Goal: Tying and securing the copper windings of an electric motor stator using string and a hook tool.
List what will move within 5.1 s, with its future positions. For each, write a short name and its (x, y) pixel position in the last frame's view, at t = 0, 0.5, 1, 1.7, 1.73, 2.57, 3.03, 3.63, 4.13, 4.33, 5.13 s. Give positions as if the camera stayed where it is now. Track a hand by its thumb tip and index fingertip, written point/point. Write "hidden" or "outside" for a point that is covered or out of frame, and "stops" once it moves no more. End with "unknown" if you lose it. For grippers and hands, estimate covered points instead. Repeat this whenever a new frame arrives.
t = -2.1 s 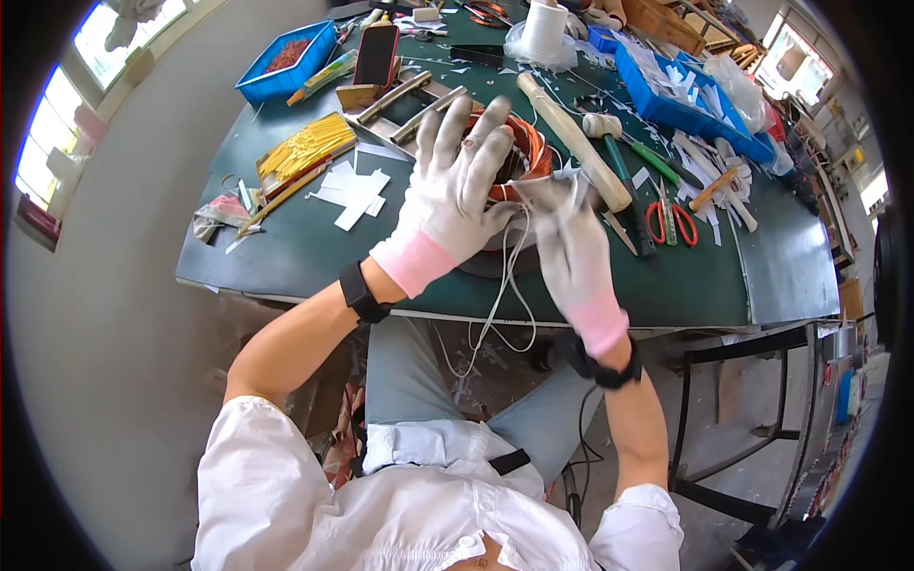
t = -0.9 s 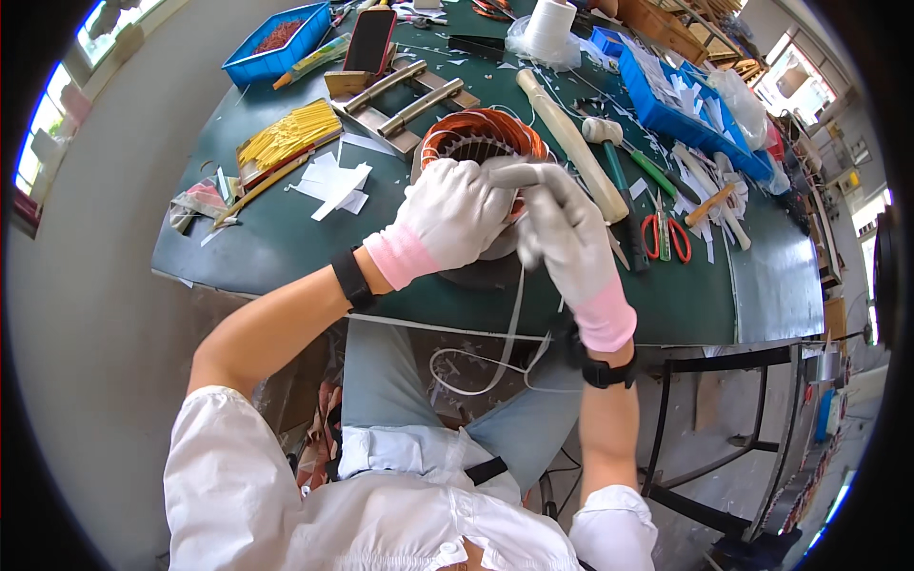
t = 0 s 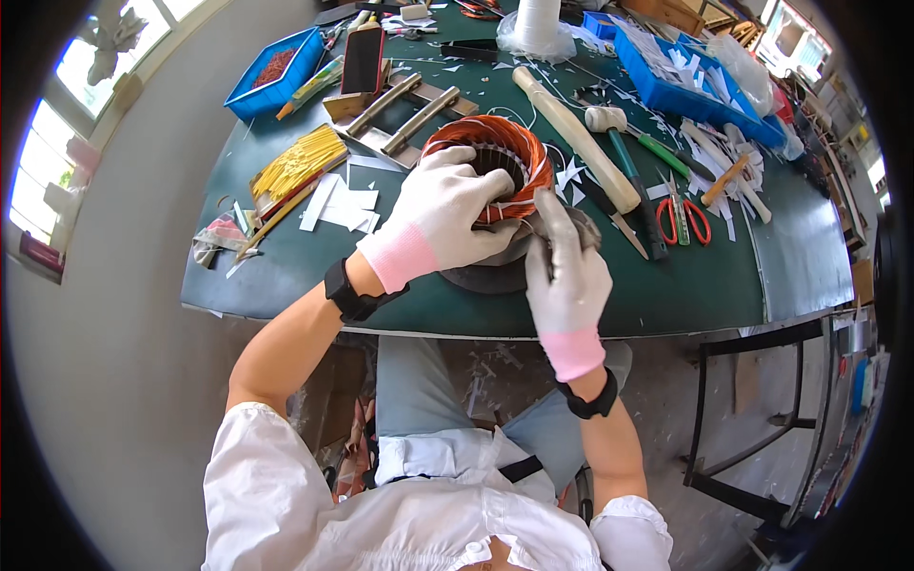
white lacing string: (528, 228) (497, 361) (600, 354) (537, 283) (536, 286) (567, 299) (584, 357) (585, 330) (538, 294) (549, 294) (547, 304)
left hand: (508, 225)/(498, 197) (502, 212)/(493, 131) (513, 224)/(530, 200) (511, 236)/(538, 197) (513, 236)/(539, 198) (518, 233)/(543, 204) (481, 227)/(507, 204) (498, 219)/(526, 196) (503, 226)/(530, 177) (512, 231)/(540, 174) (503, 297)/(509, 268)
right hand: (541, 238)/(539, 192) (538, 251)/(533, 198) (659, 528)/(662, 523) (565, 309)/(575, 308) (571, 320)/(579, 316) (609, 360)/(611, 348) (711, 511)/(722, 508) (700, 444)/(716, 431) (773, 309)/(769, 302) (792, 295)/(790, 286) (567, 375)/(575, 375)

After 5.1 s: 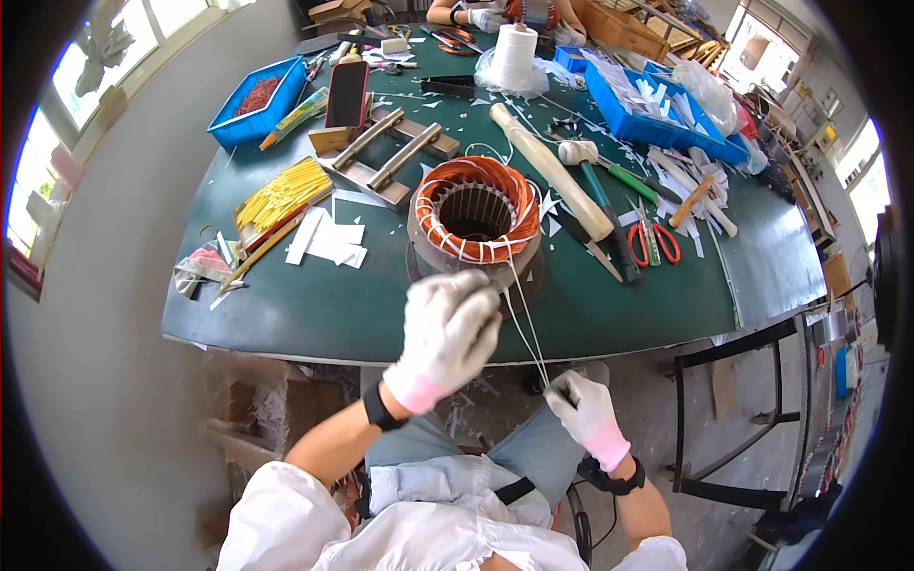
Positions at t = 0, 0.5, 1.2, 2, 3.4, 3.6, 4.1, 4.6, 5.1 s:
white lacing string: (528, 328) (501, 304) (508, 420) (489, 374) (478, 321) (486, 344) (510, 364) (492, 387) (515, 343)
thin metal hook tool: hidden (564, 407) (606, 394) (649, 378) (508, 304) (536, 345) (518, 311) (499, 278) hidden
left hand: (489, 323)/(495, 296) (550, 391)/(553, 387) (449, 406)/(447, 408) (550, 420)/(558, 387) (481, 259)/(503, 237) (474, 265)/(496, 244) (468, 261)/(487, 247) (478, 251)/(495, 236) (478, 258)/(478, 235)
right hand: (550, 394)/(557, 393) (556, 418)/(545, 424) (719, 431)/(717, 428) (663, 395)/(655, 372) (493, 308)/(483, 303) (527, 349)/(495, 355) (516, 300)/(492, 301) (527, 279)/(512, 307) (593, 267)/(579, 247)

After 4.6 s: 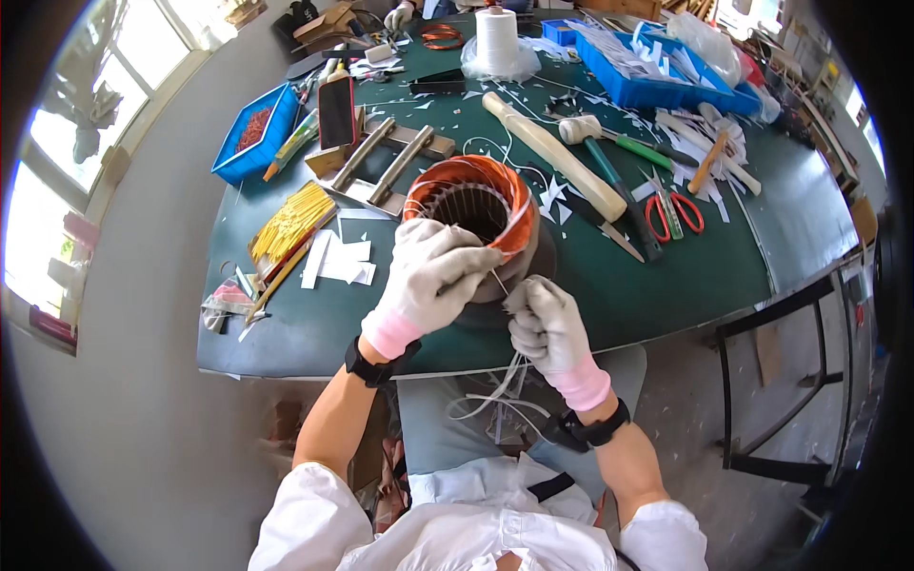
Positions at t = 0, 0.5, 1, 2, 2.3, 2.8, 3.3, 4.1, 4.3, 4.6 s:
white lacing string: (503, 393) (531, 342) (518, 297) (577, 303) (600, 295) (611, 296) (542, 361) (542, 348) (498, 297) (510, 354)
left hand: (476, 255)/(489, 239) (480, 262)/(476, 239) (481, 258)/(467, 214) (473, 261)/(470, 222) (483, 258)/(485, 227) (471, 258)/(472, 227) (482, 262)/(494, 250) (475, 273)/(491, 263) (474, 272)/(487, 259) (472, 272)/(480, 265)
right hand: (528, 278)/(517, 308) (602, 254)/(584, 235) (539, 286)/(546, 260) (694, 393)/(687, 373) (732, 349)/(732, 324) (765, 413)/(768, 399) (675, 443)/(675, 436) (509, 279)/(518, 264) (507, 324)/(489, 343) (531, 278)/(513, 295)

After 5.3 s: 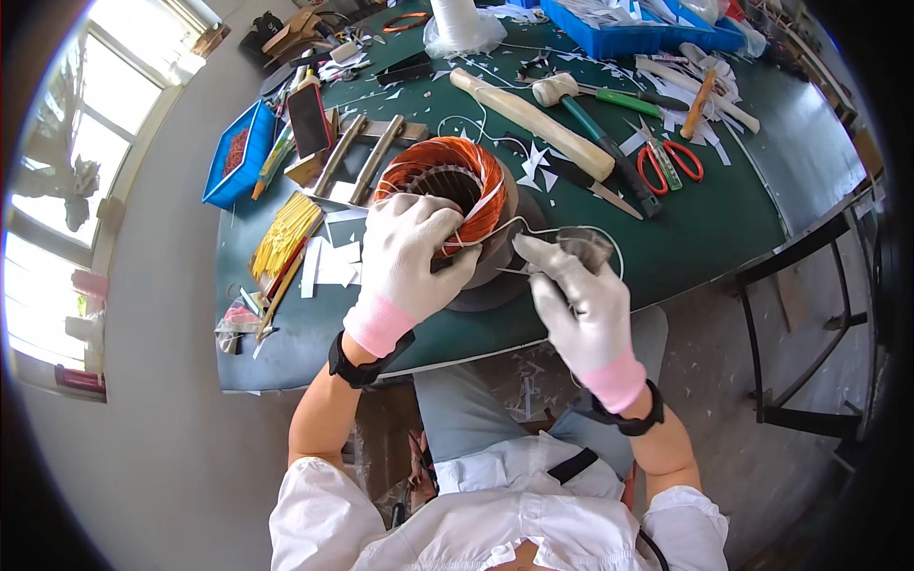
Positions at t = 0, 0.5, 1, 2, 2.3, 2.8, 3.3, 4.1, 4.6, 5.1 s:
motor stator with copper windings: (446, 200) (456, 201) (442, 191) (443, 205) (435, 203) (444, 197) (446, 198) (447, 198) (464, 196) (441, 184)
white lacing string: (557, 231) (507, 294) (497, 345) (531, 316) (533, 355) (556, 291) (497, 229) (526, 267) (560, 298) (502, 367)
thin metal hook tool: (511, 271) (462, 214) hidden hidden hidden hidden hidden hidden hidden hidden
left hand: (467, 248)/(459, 226) (476, 244)/(441, 195) (469, 241)/(437, 196) (474, 238)/(474, 222) (476, 241)/(464, 234) (485, 246)/(469, 224) (475, 245)/(464, 221) (462, 248)/(455, 217) (453, 247)/(459, 203) (457, 253)/(452, 214)
right hand: (552, 262)/(534, 228) (536, 342)/(515, 324) (492, 217)/(453, 179) (558, 267)/(561, 257) (532, 279)/(503, 285) (518, 148)/(503, 172) (514, 240)/(498, 199) (674, 331)/(666, 317) (723, 328)/(725, 306) (472, 261)/(446, 275)

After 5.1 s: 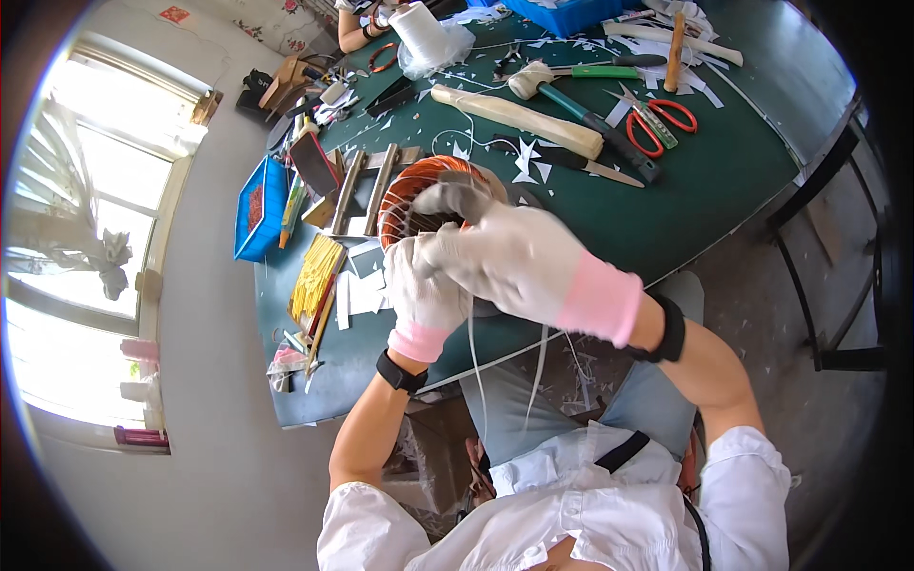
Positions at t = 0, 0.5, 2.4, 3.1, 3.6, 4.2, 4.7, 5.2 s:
motor stator with copper windings: (436, 203) (446, 217) (445, 211) (436, 221) (439, 215) (426, 223) (440, 215) (449, 228)
white lacing string: (507, 364) (547, 271) (532, 274) (624, 356) (661, 305) (505, 338) (553, 287) (686, 285)
left hand: (466, 263)/(452, 228) (459, 253)/(451, 238) (467, 255)/(454, 202) (458, 266)/(476, 232) (473, 261)/(491, 220) (466, 273)/(482, 246) (481, 256)/(464, 229) (480, 278)/(462, 268)
right hand: (459, 271)/(442, 288) (496, 155)/(487, 174) (565, 300)/(572, 287) (825, 429)/(823, 423) (498, 271)/(503, 253) (492, 230)/(488, 260) (510, 157)/(504, 189) (869, 248)/(862, 232)

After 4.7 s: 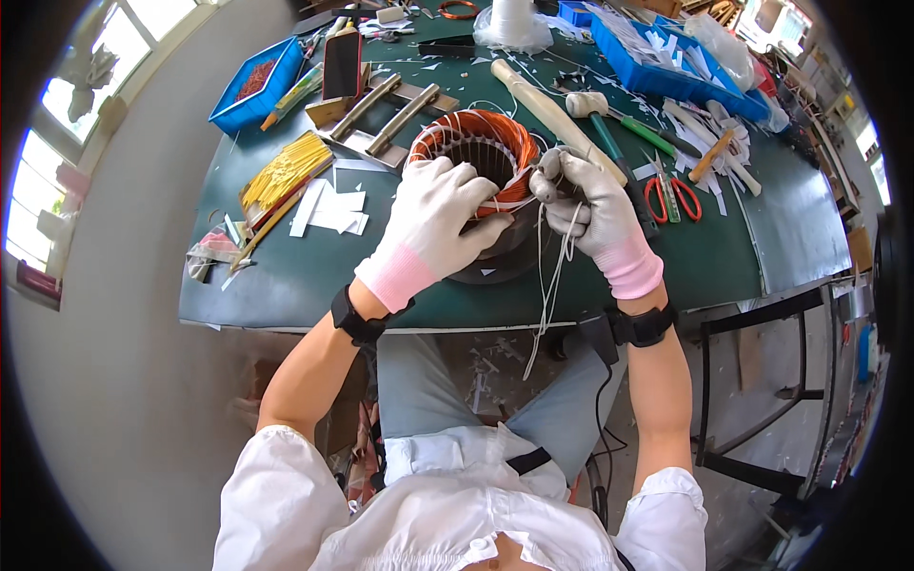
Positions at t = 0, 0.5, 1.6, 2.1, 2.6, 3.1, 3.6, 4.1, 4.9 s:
white lacing string: (550, 278) (617, 338) (501, 300) (505, 323) (484, 291) (511, 279) (519, 280) stops
left hand: (490, 223)/(490, 192) (482, 242)/(473, 224) (481, 239)/(487, 205) (485, 240)/(461, 137) (477, 243)/(482, 181) (486, 243)/(502, 203) (496, 241)/(507, 201) (508, 241)/(513, 208) (502, 243)/(506, 203)
right hand: (568, 154)/(551, 176) (794, 376)/(791, 362) (507, 249)/(517, 247) (529, 367)/(502, 368) (513, 277)/(496, 260) (544, 282)/(543, 268) (526, 289)/(521, 279) (518, 297)/(520, 284) (537, 283)/(538, 276)

